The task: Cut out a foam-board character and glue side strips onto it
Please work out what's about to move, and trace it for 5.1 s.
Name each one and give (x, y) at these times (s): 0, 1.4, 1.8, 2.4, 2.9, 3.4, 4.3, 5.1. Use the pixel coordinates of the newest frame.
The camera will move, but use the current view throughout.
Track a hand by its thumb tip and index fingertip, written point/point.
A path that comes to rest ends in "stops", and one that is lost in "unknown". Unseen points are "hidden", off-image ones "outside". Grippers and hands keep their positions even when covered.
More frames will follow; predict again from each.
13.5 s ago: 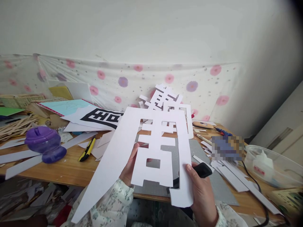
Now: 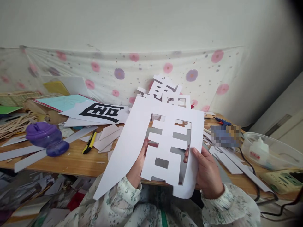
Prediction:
white foam-board character cutout: (165, 140) (119, 115) (105, 115) (124, 127) (160, 147) (171, 149) (167, 148) (165, 147)
black utility knife: (201, 159) (201, 159) (201, 159) (191, 153) (217, 158) (243, 167) (224, 159) (170, 155)
left hand: (149, 139)/(155, 142) (110, 143)/(108, 134) (100, 148)/(96, 138) (126, 159)/(122, 149) (163, 169)/(163, 163) (157, 176)/(162, 170) (147, 182)/(152, 170) (148, 182)/(148, 173)

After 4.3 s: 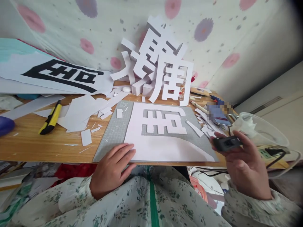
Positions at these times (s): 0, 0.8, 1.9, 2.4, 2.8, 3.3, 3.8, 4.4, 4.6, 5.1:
white foam-board character cutout: (159, 127) (156, 126) (151, 133) (153, 141) (138, 146) (145, 130) (152, 128) (154, 127) (154, 127) (150, 123)
black utility knife: (226, 144) (171, 143) (164, 166) (206, 181) (202, 194) (204, 170) (196, 166) (221, 167) (216, 152) (160, 130)
left hand: (134, 164)/(139, 152) (134, 164)/(135, 155) (130, 173)/(137, 171) (129, 191)/(140, 191) unknown
right hand: (234, 157)/(233, 131) (152, 140)/(155, 139) (154, 156)/(149, 142) (191, 171)/(196, 155) (182, 165)/(186, 151) (187, 153)/(190, 139) (182, 161)/(186, 144) (202, 150)/(205, 138) (206, 145)/(195, 131) (146, 130)/(150, 136)

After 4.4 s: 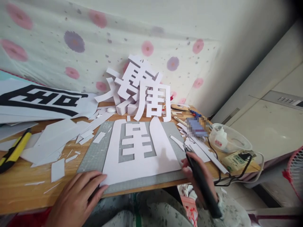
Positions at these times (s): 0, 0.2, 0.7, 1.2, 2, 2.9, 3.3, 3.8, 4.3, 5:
white foam-board character cutout: (140, 146) (139, 147) (134, 143) (130, 142) (137, 145) (144, 162) (143, 158) stops
black utility knife: (201, 182) (194, 165) (148, 151) (139, 155) (135, 186) (163, 221) (162, 215) (160, 211) (158, 210) (157, 207)
left hand: (107, 186)/(108, 177) (104, 185)/(108, 181) (106, 192)/(108, 186) (102, 192)/(105, 186) (110, 189)/(108, 172) (110, 195)/(109, 208) (110, 188)/(108, 201) (110, 180)/(108, 192) (111, 174)/(111, 184) (110, 167)/(110, 177)
right hand: (185, 165)/(186, 152) (185, 160)/(176, 146) (128, 152)/(134, 157) (120, 154)/(129, 159) (126, 177)/(128, 164) (144, 210)/(144, 188) (145, 208)/(144, 187) (144, 205)/(142, 187) (144, 207)/(141, 189) (143, 208)/(141, 189)

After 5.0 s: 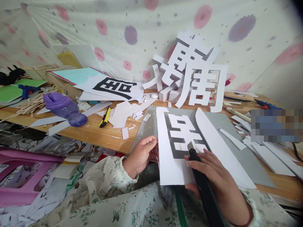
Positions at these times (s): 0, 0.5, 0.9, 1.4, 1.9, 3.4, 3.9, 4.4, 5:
black utility knife: (204, 185) (203, 185) (202, 184) (201, 184) (200, 183) (198, 181) (198, 181) (198, 182) (201, 182)
left hand: (161, 138)/(159, 146) (161, 134)/(159, 142) (160, 132)/(157, 139) (159, 129)/(157, 137) (160, 131)/(157, 134) (159, 122)/(155, 125) (158, 115)/(154, 119) (157, 113)/(153, 118) (159, 120)/(156, 122)

